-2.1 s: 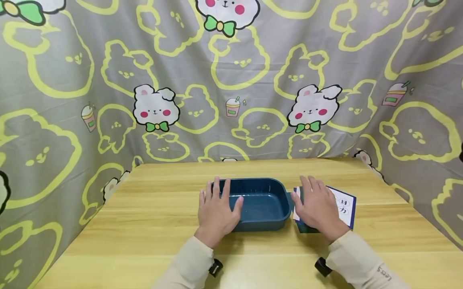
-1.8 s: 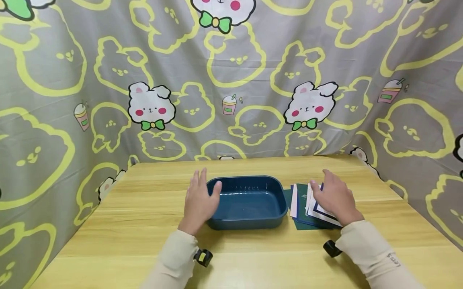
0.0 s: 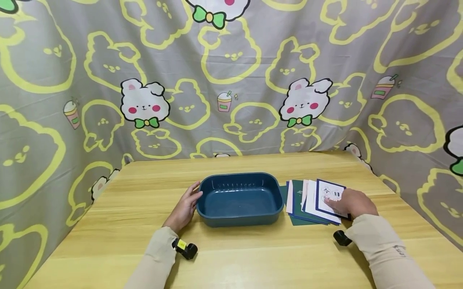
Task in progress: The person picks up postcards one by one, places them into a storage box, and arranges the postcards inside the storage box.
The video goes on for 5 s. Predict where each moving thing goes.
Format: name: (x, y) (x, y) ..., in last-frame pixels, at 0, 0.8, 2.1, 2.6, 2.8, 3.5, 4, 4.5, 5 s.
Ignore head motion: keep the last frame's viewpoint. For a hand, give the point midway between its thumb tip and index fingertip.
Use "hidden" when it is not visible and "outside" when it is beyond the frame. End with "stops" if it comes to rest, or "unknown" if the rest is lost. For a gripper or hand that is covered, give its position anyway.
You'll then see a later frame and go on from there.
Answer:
white postcard with blue border: (332, 198) (332, 196) hidden (312, 170) (311, 168) (297, 160) (287, 160) (277, 159) (265, 164)

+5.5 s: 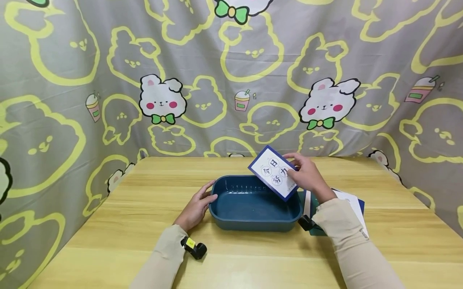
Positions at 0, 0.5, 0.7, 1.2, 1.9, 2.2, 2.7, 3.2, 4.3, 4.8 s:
white postcard with blue border: (275, 173) (269, 179) (266, 184) (262, 195) (258, 202) (257, 202) (257, 208) stops
right hand: (287, 164) (280, 171) (277, 175) (269, 185) (264, 193) (263, 196) (262, 197) (274, 180) (341, 195) (343, 208)

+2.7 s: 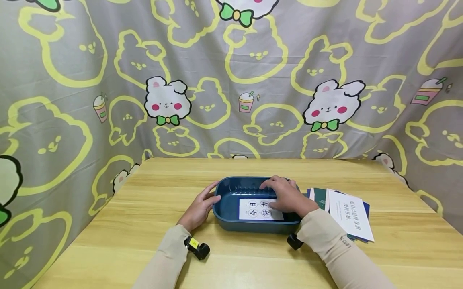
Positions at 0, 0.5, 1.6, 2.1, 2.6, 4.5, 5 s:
plain white postcard with gray text: (350, 214) (350, 214) (350, 214) (350, 213) (348, 210) hidden (346, 182)
right hand: (265, 198) (277, 181) (345, 197) (348, 211) (349, 210) unknown

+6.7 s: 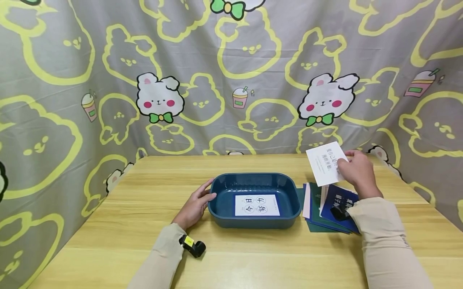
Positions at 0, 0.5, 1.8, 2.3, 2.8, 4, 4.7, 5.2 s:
plain white postcard with gray text: (328, 164) (321, 159) (305, 162) (298, 163) (288, 167) (266, 188) (262, 195) (259, 196)
right hand: (347, 157) (340, 152) (321, 155) (313, 156) (303, 160) (278, 179) (272, 185) (269, 190)

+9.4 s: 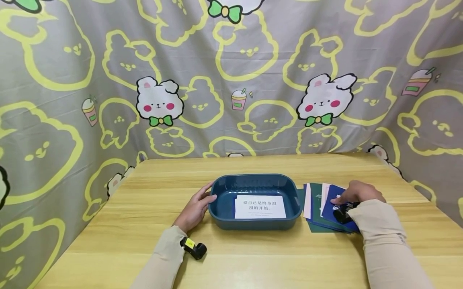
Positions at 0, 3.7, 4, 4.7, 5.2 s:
blue postcard with white text: (343, 208) hidden (324, 167) (315, 164) (307, 162)

